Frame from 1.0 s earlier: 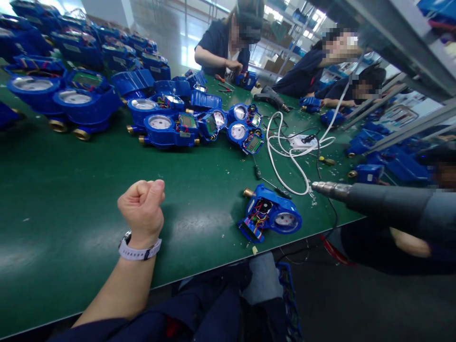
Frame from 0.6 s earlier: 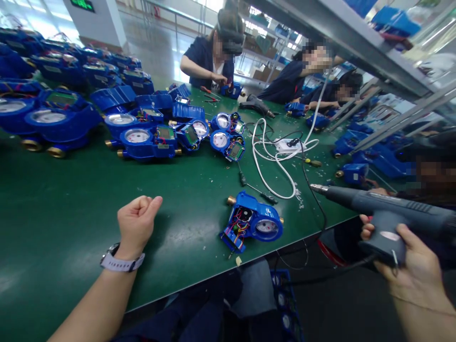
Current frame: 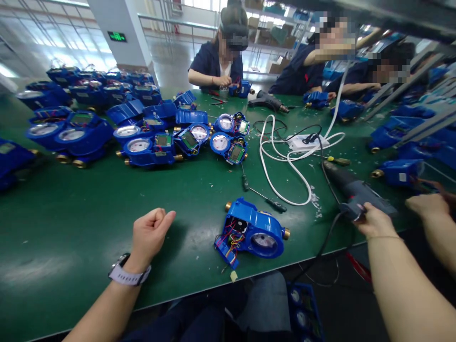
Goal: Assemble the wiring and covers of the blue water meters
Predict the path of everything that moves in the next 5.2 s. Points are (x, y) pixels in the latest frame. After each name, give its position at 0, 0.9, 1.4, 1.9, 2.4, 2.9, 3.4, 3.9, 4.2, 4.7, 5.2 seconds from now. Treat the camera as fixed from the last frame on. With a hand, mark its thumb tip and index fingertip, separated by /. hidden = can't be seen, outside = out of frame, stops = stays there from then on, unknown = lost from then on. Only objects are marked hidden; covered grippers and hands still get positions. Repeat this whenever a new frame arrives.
dark gray heat gun: (391, 215) (350, 194) stops
left hand: (175, 214)/(156, 232) (225, 241)/(225, 237) (220, 236)/(220, 237) (222, 241)/(221, 243) (222, 248)/(221, 252) (227, 249)/(221, 252) (230, 247)/(233, 238) (228, 246)/(234, 247) (227, 247)/(232, 248) (232, 256)/(220, 258) (224, 250)/(216, 256)

